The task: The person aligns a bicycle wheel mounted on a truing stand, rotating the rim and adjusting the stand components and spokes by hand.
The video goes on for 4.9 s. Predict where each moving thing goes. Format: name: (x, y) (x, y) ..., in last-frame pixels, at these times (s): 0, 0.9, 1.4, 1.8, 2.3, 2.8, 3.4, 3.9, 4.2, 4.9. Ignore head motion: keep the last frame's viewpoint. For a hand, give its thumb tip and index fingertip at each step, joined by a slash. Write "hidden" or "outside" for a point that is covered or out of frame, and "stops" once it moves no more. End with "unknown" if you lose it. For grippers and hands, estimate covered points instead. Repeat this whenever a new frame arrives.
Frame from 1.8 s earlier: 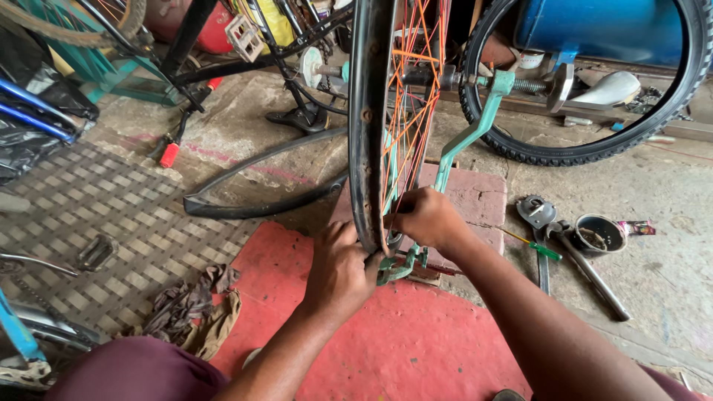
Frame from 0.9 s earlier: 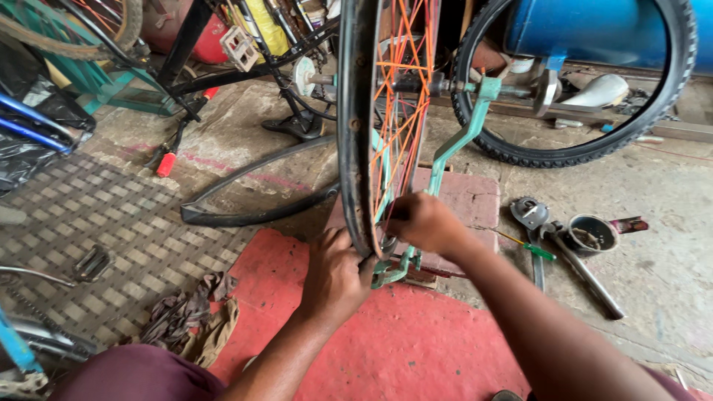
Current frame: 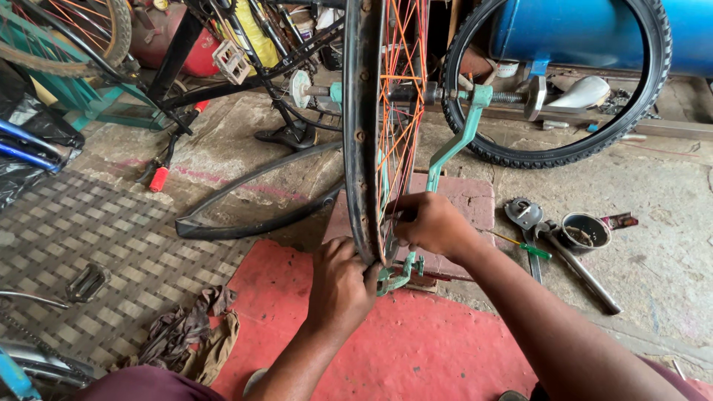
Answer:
right hand: (399, 229)/(391, 216) (387, 235)/(390, 226) (384, 228)/(390, 223) (384, 236)/(389, 231) (383, 242)/(390, 232) (387, 240)/(385, 233) (388, 228)/(384, 228) (387, 245)/(391, 236) (386, 244)/(386, 237) (392, 227)/(394, 225)

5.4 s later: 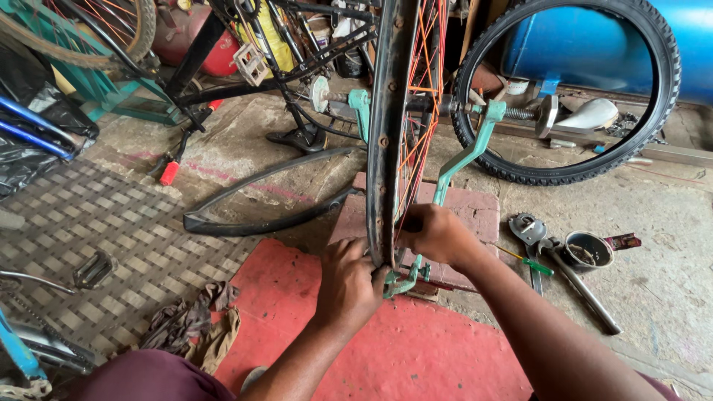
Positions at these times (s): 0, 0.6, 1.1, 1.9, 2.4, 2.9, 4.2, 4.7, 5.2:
small round metal spoke wrench: (400, 253) hidden hidden (419, 232) (409, 253) (401, 255) (427, 225) (407, 249) (405, 256)
right hand: (400, 241)/(404, 233) (399, 249)/(403, 235) (407, 233)/(404, 226) (425, 226)/(420, 217) (411, 235)/(407, 230) (404, 246)/(401, 234) (431, 222)/(427, 211) (408, 235)/(403, 230) (401, 243)/(404, 233)

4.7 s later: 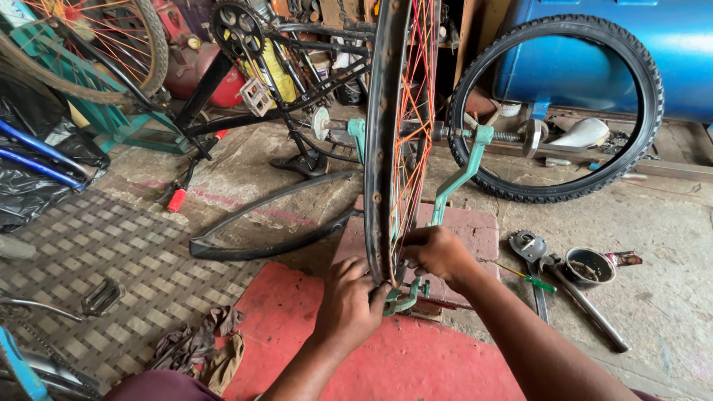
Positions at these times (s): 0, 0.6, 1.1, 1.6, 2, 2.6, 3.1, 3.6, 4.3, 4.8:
bicycle wheel with orange spokes: (402, 131) (403, 131) (402, 130) (401, 126) (416, 126) (438, 127) (401, 133) (422, 129) stops
left hand: (387, 288)/(386, 284) (389, 288)/(389, 287) (391, 289)/(385, 287) (388, 287)/(379, 286) (394, 292)/(382, 292) (365, 284)/(367, 254) (366, 223)/(375, 228) (393, 301)/(390, 273) (392, 312)/(391, 281) (400, 301)/(391, 283)
right hand: (404, 253)/(399, 249) (396, 262)/(399, 251) (399, 260)/(395, 254) (404, 249)/(405, 241) (415, 255)/(418, 238) (449, 287)/(457, 277) (445, 296)/(449, 285) (443, 296)/(448, 286) (447, 287)/(452, 290) (446, 287)/(457, 297)

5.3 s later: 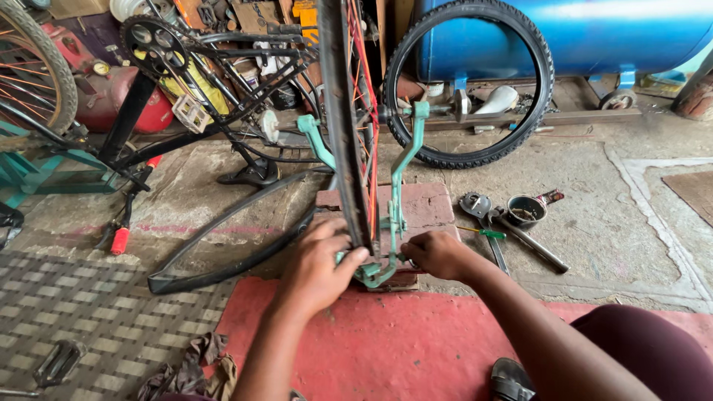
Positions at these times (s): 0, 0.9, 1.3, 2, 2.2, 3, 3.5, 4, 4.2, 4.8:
bicycle wheel with orange spokes: (352, 116) (340, 120) (334, 121) (339, 121) stops
small round metal spoke wrench: hidden (377, 233) (374, 250) (372, 251) (371, 250) (373, 252) (390, 215) (374, 247) (375, 252) hidden
left hand: (364, 253)/(354, 247) (370, 268)/(367, 258) (370, 266)/(370, 259) (373, 263)/(370, 256) (370, 265)/(368, 256) (370, 266)/(368, 257) (376, 256)/(372, 249) (369, 256)/(363, 254) (369, 258)/(363, 259) (374, 259)/(371, 255)
right hand: (403, 247)/(412, 255) (382, 226)/(376, 217) (373, 234)/(365, 228) (373, 232)/(368, 224) (373, 232)/(365, 226) (372, 239)/(360, 232) (393, 207)/(385, 203) (371, 232)/(371, 229) (369, 239)/(373, 226) (372, 239)/(376, 234)

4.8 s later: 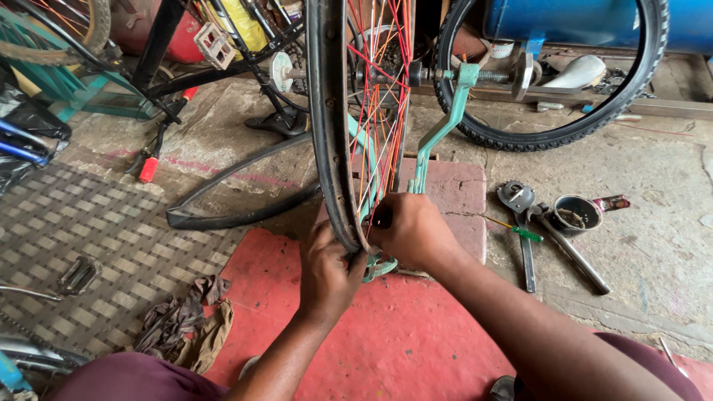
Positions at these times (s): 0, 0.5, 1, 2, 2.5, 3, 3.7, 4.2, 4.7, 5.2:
right hand: (370, 230)/(378, 225) (364, 228)/(386, 222) (373, 230)/(375, 224) (371, 217)/(374, 212) (369, 217)/(378, 216) (370, 222)/(369, 219) (376, 211)/(372, 218) (373, 226)/(389, 216) (371, 226)/(383, 216) (375, 217)/(373, 208)

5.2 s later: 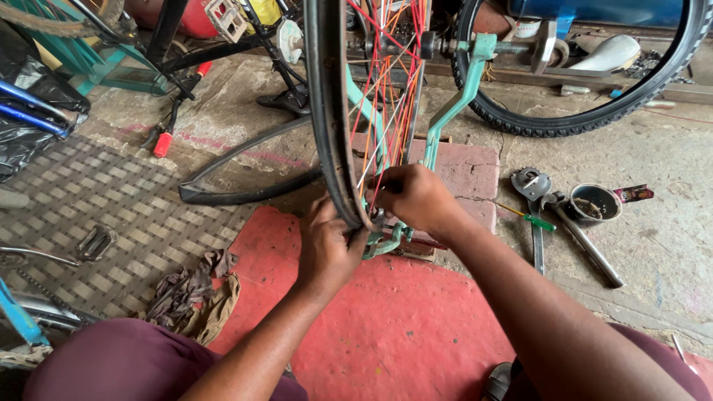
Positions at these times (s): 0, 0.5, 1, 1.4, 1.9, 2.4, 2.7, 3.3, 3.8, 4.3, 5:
small round metal spoke wrench: (380, 218) (389, 214) (379, 217) (381, 215) (397, 185) (391, 200) (385, 213) (388, 216) (388, 213) (385, 218) (412, 173)
right hand: (378, 196)/(377, 187) (395, 190)/(401, 200) (368, 201)/(373, 192) (378, 206)/(370, 193) (402, 173)/(400, 171) (397, 194)/(395, 186) (387, 193)/(388, 190) (390, 201)/(385, 192) (393, 194)/(388, 188) (385, 208)/(393, 193) (417, 168)/(413, 158)

